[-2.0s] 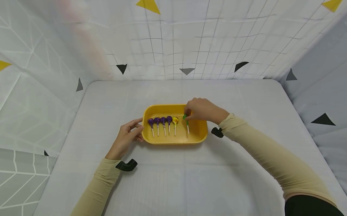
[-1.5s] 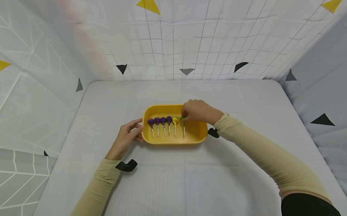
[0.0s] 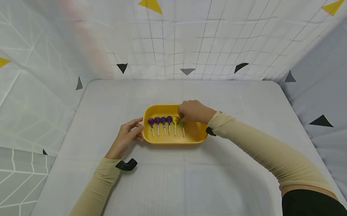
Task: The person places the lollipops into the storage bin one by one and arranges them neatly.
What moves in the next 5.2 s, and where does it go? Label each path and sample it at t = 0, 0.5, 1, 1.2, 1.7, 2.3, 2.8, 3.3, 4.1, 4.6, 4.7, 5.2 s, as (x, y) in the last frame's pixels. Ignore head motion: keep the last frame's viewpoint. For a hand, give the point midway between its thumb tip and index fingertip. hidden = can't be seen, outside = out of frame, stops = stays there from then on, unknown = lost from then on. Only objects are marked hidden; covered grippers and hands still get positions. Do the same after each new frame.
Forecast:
right hand: (185, 121) (185, 121) (188, 117) (191, 115) (203, 109) (224, 113) (235, 121) (236, 124) stops

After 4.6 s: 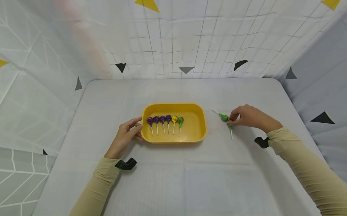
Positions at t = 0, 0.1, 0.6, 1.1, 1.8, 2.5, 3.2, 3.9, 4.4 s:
green and red wrapped lollipop: (230, 127) (230, 126) (231, 125) (229, 121) (218, 116) (203, 115) (192, 122) (188, 124) (187, 124)
right hand: (233, 125) (233, 125) (235, 123) (232, 119) (222, 114) (207, 114) (195, 120) (190, 122) (190, 122)

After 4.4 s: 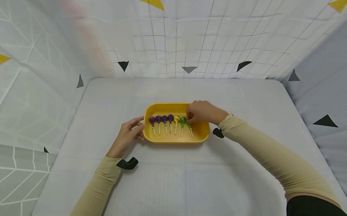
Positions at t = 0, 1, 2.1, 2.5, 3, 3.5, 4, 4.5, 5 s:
right hand: (193, 123) (193, 122) (216, 109) (229, 112) (231, 119) (229, 120) stops

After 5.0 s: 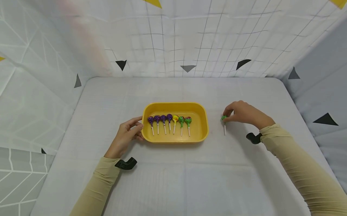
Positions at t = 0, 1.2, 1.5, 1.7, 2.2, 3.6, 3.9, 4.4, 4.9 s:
green wrapped lollipop: (224, 121) (212, 117) (209, 117) (207, 117) (202, 118) (195, 123) (195, 124) (195, 123) hidden
right hand: (227, 120) (215, 116) (212, 116) (210, 116) (205, 116) (199, 121) stops

